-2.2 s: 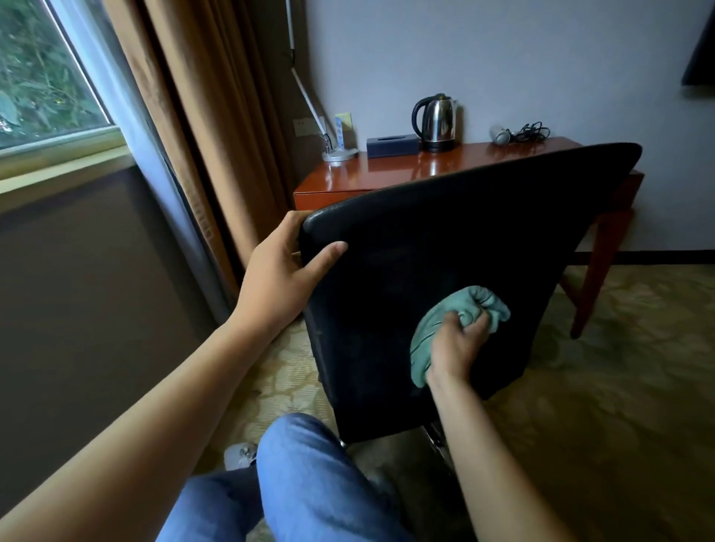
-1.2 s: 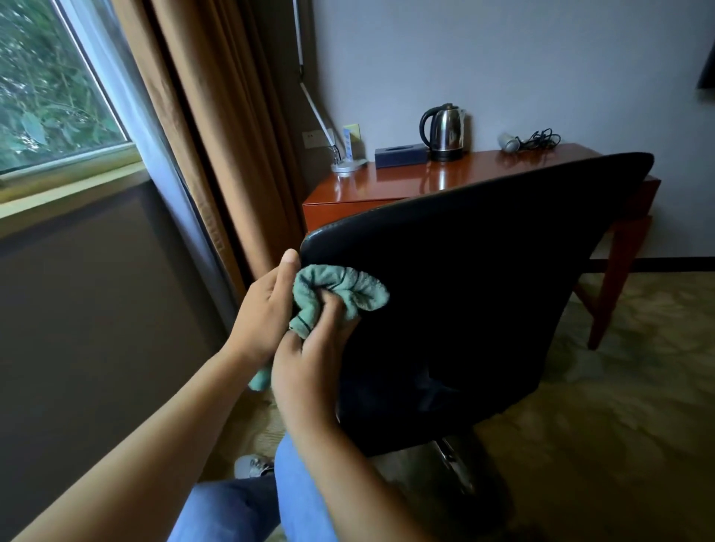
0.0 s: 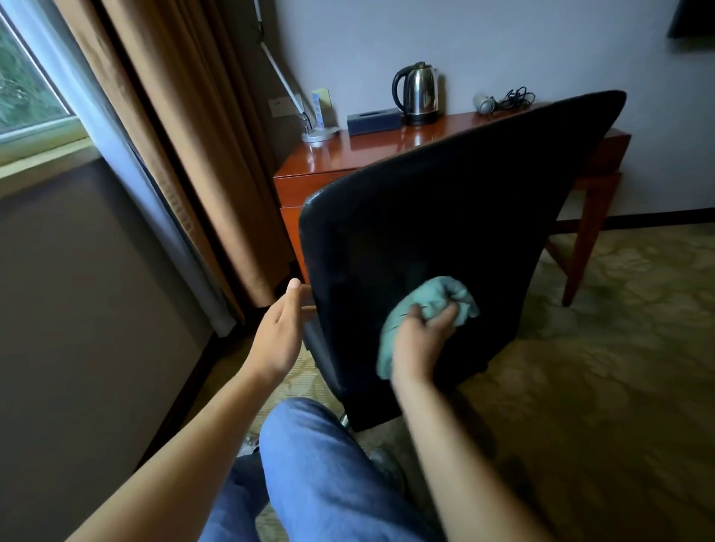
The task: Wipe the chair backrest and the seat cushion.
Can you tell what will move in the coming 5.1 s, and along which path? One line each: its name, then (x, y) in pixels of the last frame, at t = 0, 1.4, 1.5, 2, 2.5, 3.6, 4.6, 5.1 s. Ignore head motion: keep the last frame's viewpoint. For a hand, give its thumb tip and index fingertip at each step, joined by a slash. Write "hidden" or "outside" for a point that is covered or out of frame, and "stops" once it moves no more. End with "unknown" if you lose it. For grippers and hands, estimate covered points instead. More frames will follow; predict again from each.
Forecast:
green cloth with dark stripes: (422, 306) (399, 370) (398, 341) (395, 369) (368, 349) (433, 283) (437, 353) (490, 290)
black swivel chair: (436, 257) (428, 251) (425, 250) (419, 251) (420, 244) (417, 233) (418, 229) (426, 232)
left hand: (298, 278)/(333, 294) (334, 318)/(318, 325) (343, 329)/(320, 327) (338, 330)/(322, 328) (324, 333)/(319, 331) (358, 297)/(394, 278) (362, 300)/(395, 283) (386, 307)/(416, 291)
right hand: (414, 307)/(442, 298) (413, 352)/(424, 353) (413, 319)/(432, 323) (408, 355)/(426, 352) (378, 345)/(405, 346) (453, 269)/(481, 268) (447, 351)/(466, 349) (496, 287)/(520, 274)

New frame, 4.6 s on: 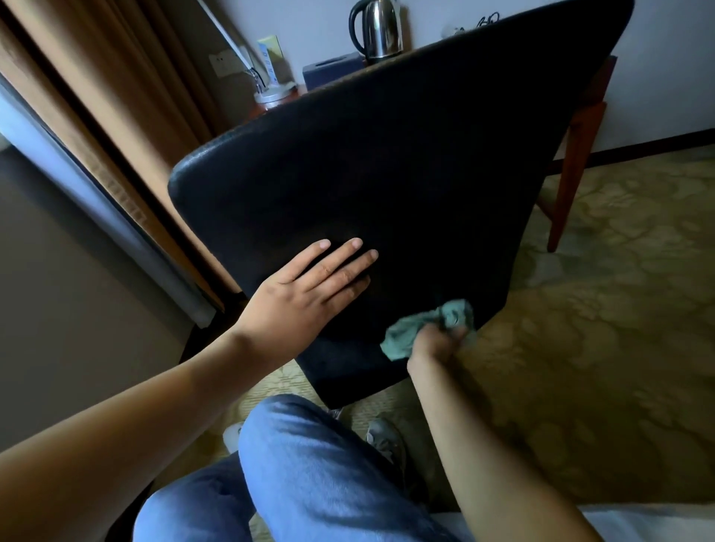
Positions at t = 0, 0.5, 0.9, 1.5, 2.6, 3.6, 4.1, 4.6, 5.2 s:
green cloth with dark stripes: (425, 326) (476, 254) (420, 364) (411, 337) (408, 297) (403, 370) (385, 359) (350, 393) (368, 361)
black swivel chair: (385, 196) (396, 197) (394, 193) (425, 196) (462, 193) (438, 203) (416, 210) (384, 200) (357, 204)
left hand: (329, 289)/(366, 264) (359, 292)/(391, 268) (368, 292)/(400, 269) (358, 296)/(401, 275) (393, 284)/(433, 256) (364, 282)/(428, 275) (352, 290)/(384, 275) (343, 321)/(377, 308) (350, 302)/(371, 301)
right hand: (435, 324)/(455, 318) (482, 249)/(507, 232) (437, 345)/(434, 344) (412, 338)/(436, 322) (398, 297)/(424, 282) (410, 341)/(412, 354) (387, 347)/(420, 350) (371, 370)/(366, 374) (379, 350)/(369, 343)

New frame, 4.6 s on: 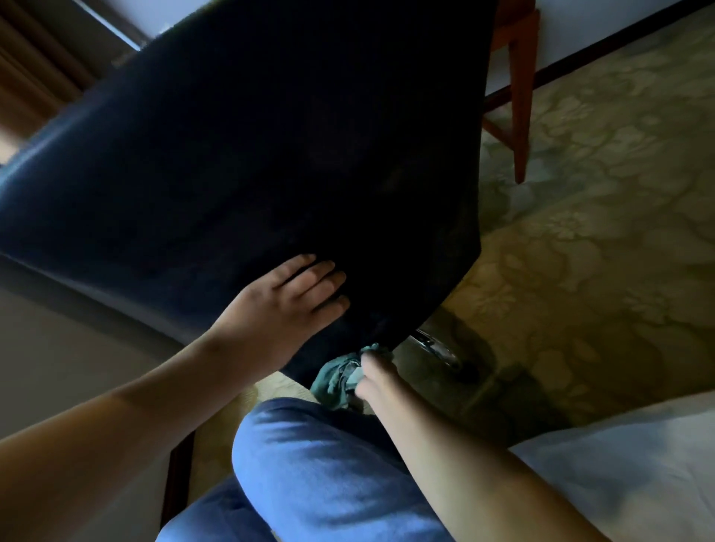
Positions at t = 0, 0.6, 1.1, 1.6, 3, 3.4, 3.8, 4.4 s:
green cloth with dark stripes: (344, 378) (351, 343) (446, 265) (382, 325) (462, 248) (463, 282) (494, 140) (471, 273)
black swivel chair: (307, 173) (282, 185) (293, 182) (298, 171) (328, 141) (334, 139) (339, 130) (346, 138)
left hand: (299, 315)/(333, 291) (303, 292)/(329, 284) (281, 303)/(314, 291) (302, 313)/(323, 299) (416, 267)/(427, 240) (430, 264)/(441, 237) (437, 247)/(441, 223) (437, 247)/(438, 230)
right hand: (359, 349)/(356, 355) (359, 328)/(349, 324) (474, 258)/(447, 251) (402, 299)/(413, 301) (484, 222)/(493, 221) (473, 260)/(494, 263) (480, 152)/(502, 128) (487, 256)/(485, 255)

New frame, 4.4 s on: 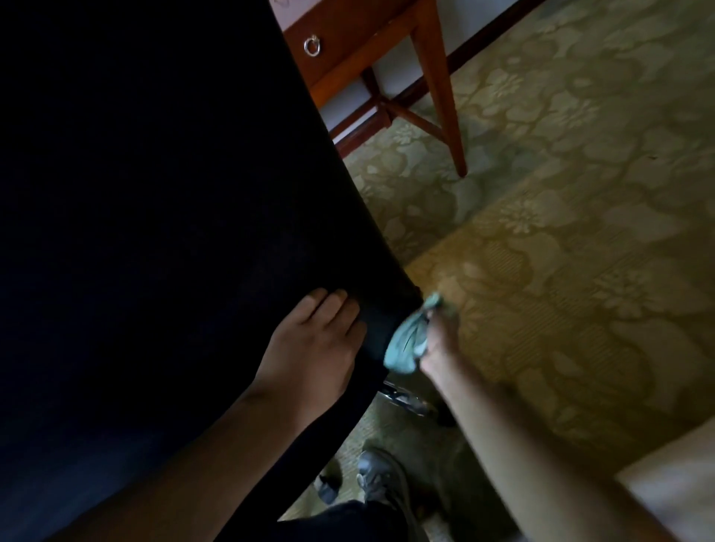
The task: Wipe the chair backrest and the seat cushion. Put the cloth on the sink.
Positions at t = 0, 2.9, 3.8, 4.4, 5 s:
green cloth with dark stripes: (413, 334) (246, 474) outside outside outside
black swivel chair: (173, 246) (219, 252) (226, 313) (166, 387) (166, 387)
left hand: (343, 355)/(343, 327) outside/(137, 502) unknown
right hand: (429, 308)/(425, 309) (260, 440)/(225, 433) outside unknown

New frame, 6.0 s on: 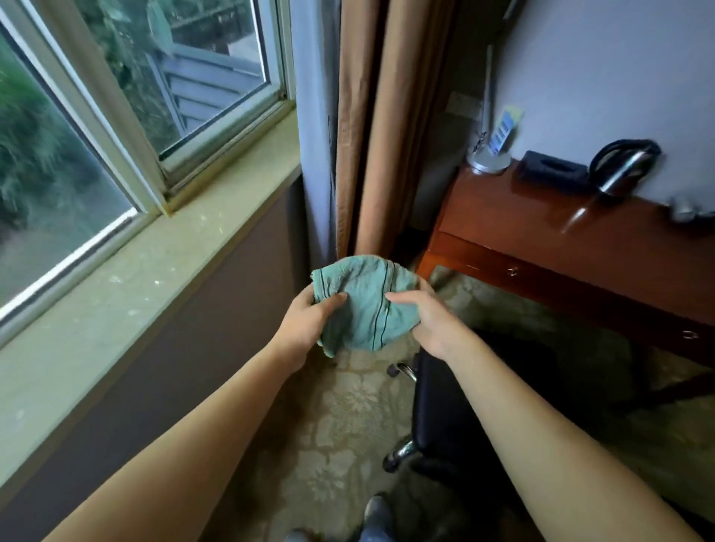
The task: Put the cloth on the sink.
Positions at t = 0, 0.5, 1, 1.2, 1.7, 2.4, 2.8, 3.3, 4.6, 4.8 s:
green cloth with dark stripes: (364, 302) (453, 245) (525, 223) (539, 216) (608, 265) (631, 502) (638, 531) outside (595, 257) (592, 214)
black swivel chair: (492, 430) (492, 430) (492, 430) (492, 430) (492, 430) (515, 455) (517, 463) (508, 490) (488, 485) (488, 485)
left hand: (344, 295)/(346, 286) (430, 229)/(434, 222) (502, 207)/(509, 202) (521, 201)/(523, 197) (598, 246)/(607, 244) (634, 512)/(635, 497) outside/(641, 529) outside (587, 240)/(594, 239) (578, 202)/(587, 200)
right hand: (382, 300)/(387, 279) (485, 237)/(495, 230) (557, 227)/(560, 218) (573, 223)/(574, 214) (625, 291)/(625, 287) outside/(665, 539) outside outside (625, 276)/(627, 273) (620, 230)/(621, 227)

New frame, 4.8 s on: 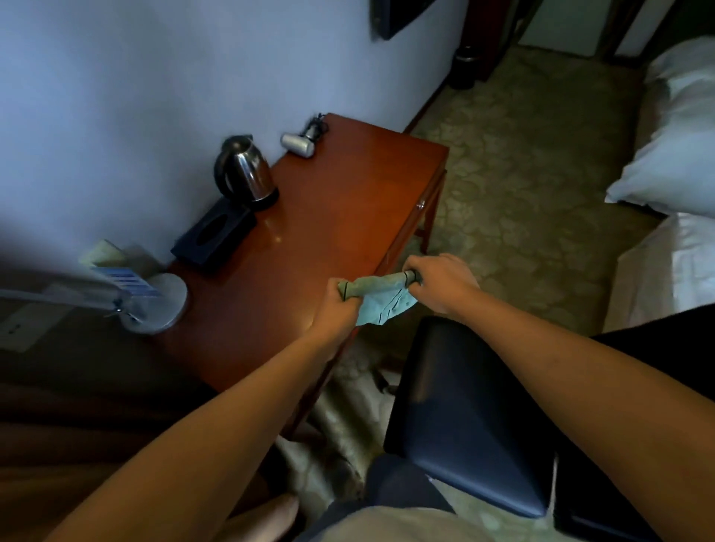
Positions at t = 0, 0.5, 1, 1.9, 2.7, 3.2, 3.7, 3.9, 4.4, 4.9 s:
green cloth with dark stripes: (380, 297) (330, 248) (360, 161) (484, 36) outside outside outside outside outside outside
left hand: (359, 306)/(356, 292) (306, 250)/(300, 240) (341, 160)/(338, 155) (473, 29)/(472, 27) outside outside outside outside outside outside
right hand: (413, 281)/(409, 277) (357, 228)/(353, 223) (381, 144)/(377, 142) (501, 32)/(501, 29) outside outside outside outside outside outside

